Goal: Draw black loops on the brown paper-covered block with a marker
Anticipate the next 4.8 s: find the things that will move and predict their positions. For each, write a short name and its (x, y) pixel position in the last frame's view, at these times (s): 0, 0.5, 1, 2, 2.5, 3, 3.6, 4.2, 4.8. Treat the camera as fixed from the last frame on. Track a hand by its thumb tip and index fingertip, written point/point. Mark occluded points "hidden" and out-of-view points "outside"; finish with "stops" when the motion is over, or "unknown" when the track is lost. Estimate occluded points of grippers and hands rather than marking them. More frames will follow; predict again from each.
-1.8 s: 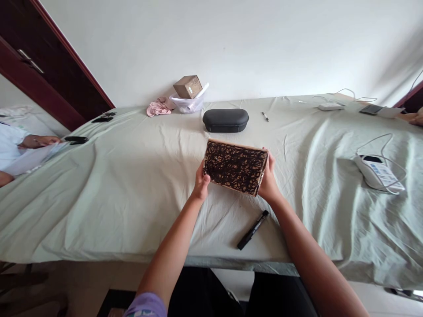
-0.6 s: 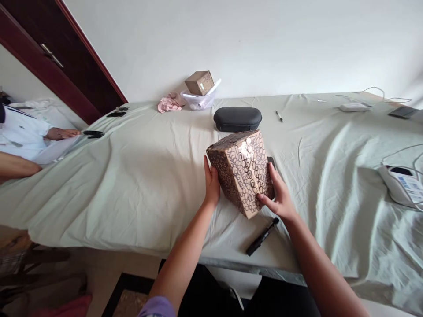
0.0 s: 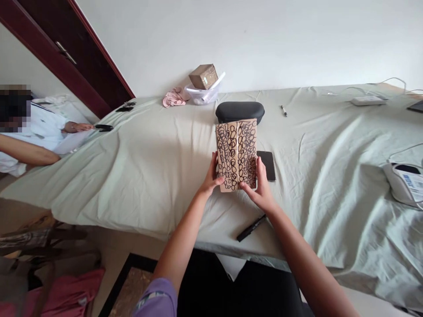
brown block with black loops: (237, 156) (233, 152) (228, 156) (227, 182) (228, 181) (228, 184) stops
black marker: (252, 227) (252, 227) (254, 210) (258, 214) (257, 212) (255, 210) (263, 223) (278, 226) (279, 226)
black marker cap: (243, 235) (243, 235) (249, 201) (254, 205) (254, 202) (253, 200) (257, 207) (267, 206) (271, 205)
left hand: (223, 178)/(218, 152) (216, 171)/(219, 155) (207, 175)/(215, 162) (206, 201)/(210, 184) (206, 201)/(211, 185) (206, 204)/(211, 184) stops
right hand: (240, 182)/(259, 155) (263, 229)/(251, 217) (252, 211)/(249, 207) (252, 206)/(255, 213) unknown

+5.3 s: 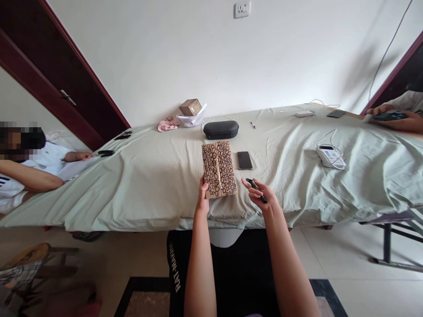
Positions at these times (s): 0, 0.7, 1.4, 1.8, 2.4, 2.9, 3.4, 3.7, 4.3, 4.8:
black marker: (257, 191) (256, 191) (254, 191) (266, 176) (260, 191) (260, 190) (275, 184) (268, 191) (259, 193) (256, 195)
black marker cap: (251, 182) (250, 183) (252, 180) (253, 175) (243, 188) (242, 188) (248, 186) (248, 186) (250, 185) (245, 184)
right hand: (252, 183)/(253, 179) (251, 184)/(254, 179) (251, 172)/(251, 176) (261, 174)/(255, 174) (242, 187)/(243, 191) (242, 185)/(244, 191) (256, 175)/(258, 176) (267, 183)/(261, 180) (258, 196)/(256, 193) (246, 188)/(247, 187)

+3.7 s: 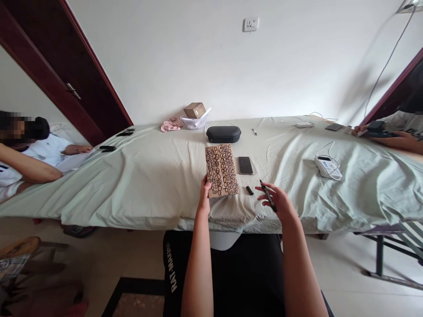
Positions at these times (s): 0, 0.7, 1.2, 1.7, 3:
black marker: (268, 196) (259, 198) (256, 200) (256, 191) hidden
black marker cap: (250, 190) (250, 190) (246, 189) (258, 183) hidden
right hand: (268, 188)/(262, 186) (258, 201)/(255, 197) (247, 192)/(247, 191) (261, 180)/(254, 190) (251, 185)/(249, 180)

